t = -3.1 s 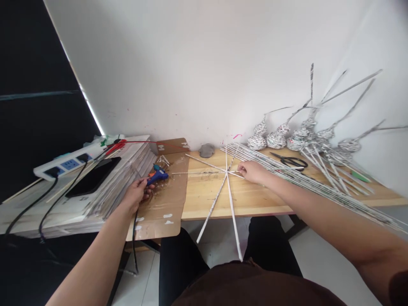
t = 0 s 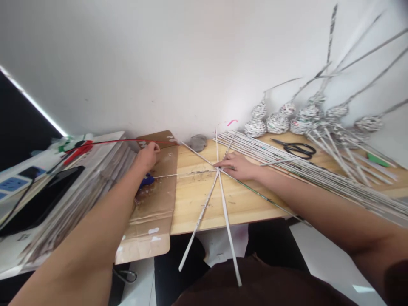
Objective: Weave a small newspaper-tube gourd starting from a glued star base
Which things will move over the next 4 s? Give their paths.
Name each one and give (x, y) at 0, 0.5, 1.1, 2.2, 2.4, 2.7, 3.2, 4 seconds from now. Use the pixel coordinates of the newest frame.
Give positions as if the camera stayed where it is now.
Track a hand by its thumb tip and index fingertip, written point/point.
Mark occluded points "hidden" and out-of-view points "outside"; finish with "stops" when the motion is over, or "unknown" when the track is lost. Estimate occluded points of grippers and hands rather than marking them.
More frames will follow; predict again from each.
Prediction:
right hand: (223, 169)/(214, 166) (223, 170)/(215, 165) (222, 171)/(216, 166) (222, 171)/(220, 169) (222, 172)/(220, 168) (222, 172)/(220, 168) (222, 171)/(221, 168) (223, 170)/(221, 173)

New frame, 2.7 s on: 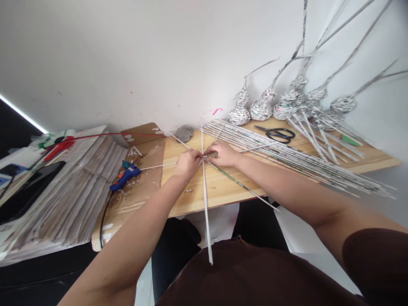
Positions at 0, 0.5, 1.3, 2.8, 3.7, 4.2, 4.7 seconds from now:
left hand: (200, 158)/(202, 158) (200, 159)/(204, 160) (198, 159)/(203, 151) (196, 159)/(204, 143) (190, 190)/(188, 189) (137, 157)/(140, 157) unknown

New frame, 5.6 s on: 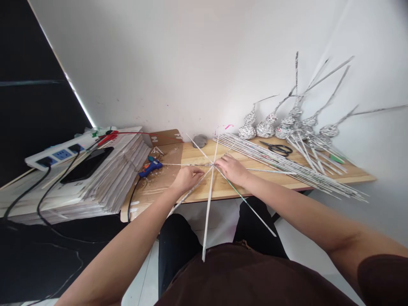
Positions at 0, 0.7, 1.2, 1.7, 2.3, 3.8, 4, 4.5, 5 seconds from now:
newspaper-tube star base: (213, 165) (218, 160) (201, 165) stops
left hand: (202, 174)/(204, 175) (202, 153)/(203, 155) (181, 159)/(182, 159) (200, 171)/(202, 170) (196, 167)/(201, 169) (200, 172)/(201, 171) stops
right hand: (217, 165)/(214, 166) (223, 159)/(219, 160) (205, 164)/(202, 165) (204, 165)/(203, 167) (203, 166)/(203, 170) (200, 163)/(199, 165) (197, 166)/(197, 167) (204, 160)/(203, 162) (205, 157)/(204, 157)

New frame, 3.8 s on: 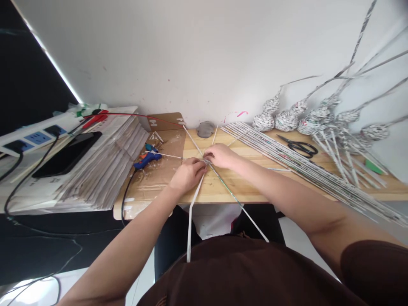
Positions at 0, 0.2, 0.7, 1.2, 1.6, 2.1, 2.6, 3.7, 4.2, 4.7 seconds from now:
left hand: (205, 169)/(207, 167) (205, 170)/(208, 168) (205, 171)/(208, 169) (204, 171)/(207, 166) (204, 171)/(207, 167) (204, 170)/(207, 167) (204, 171)/(207, 169) (192, 214)/(193, 202) (189, 217)/(190, 205) (200, 195)/(201, 187)
right hand: (206, 157)/(204, 159) (202, 160)/(201, 161) (210, 154)/(209, 156) (212, 151)/(212, 151) (209, 159)/(206, 161) (212, 160)/(207, 162) (208, 162)/(207, 166) (210, 162)/(208, 166) (213, 159)/(208, 160) (209, 165)/(207, 170)

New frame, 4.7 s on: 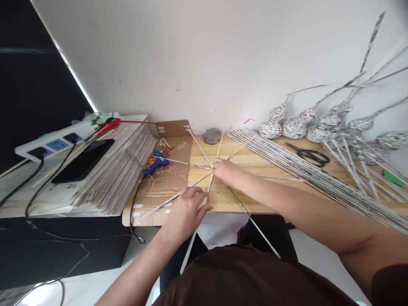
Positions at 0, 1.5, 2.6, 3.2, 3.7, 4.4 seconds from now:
left hand: (208, 203)/(209, 195) (200, 202)/(212, 195) (209, 205)/(216, 205) (204, 191)/(208, 188) (203, 190)/(206, 186) (204, 187)/(205, 186)
right hand: (216, 172)/(214, 178) (219, 169)/(214, 172) (237, 178)/(233, 178) (257, 165)/(255, 166) (284, 159)/(282, 159) (298, 155)/(292, 155)

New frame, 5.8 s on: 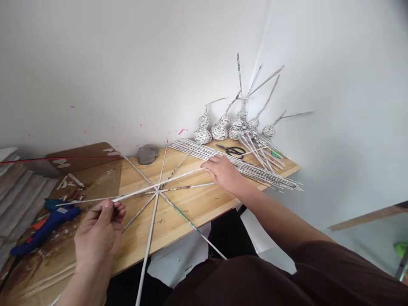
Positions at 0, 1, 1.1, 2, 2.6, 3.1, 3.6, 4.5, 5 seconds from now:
newspaper-tube star base: (157, 190) (157, 190) (157, 190) (157, 190) (158, 191) (159, 191) (157, 193) (152, 182) (154, 182)
single long newspaper tube: (191, 173) (226, 156) (224, 157) (214, 159) (205, 153) (204, 132) (199, 142) (223, 147) (228, 163)
bundle of long newspaper tubes: (235, 164) (235, 164) (235, 164) (232, 161) (228, 160) (223, 120) (252, 101) (229, 138) (202, 147)
left hand: (115, 199)/(110, 204) (159, 196)/(158, 187) (160, 198)/(159, 188) (134, 195)/(137, 196) (155, 188)/(158, 189) (156, 182)/(159, 185) (151, 180)/(157, 182) (154, 175)/(154, 173) (156, 178)/(156, 176)
right hand: (204, 169)/(202, 170) (240, 142)/(237, 146) (240, 143)/(236, 145) (219, 162)/(219, 150) (217, 163)/(218, 158) (214, 123)/(219, 119) (243, 98)/(239, 96) (214, 132)/(217, 139) unknown

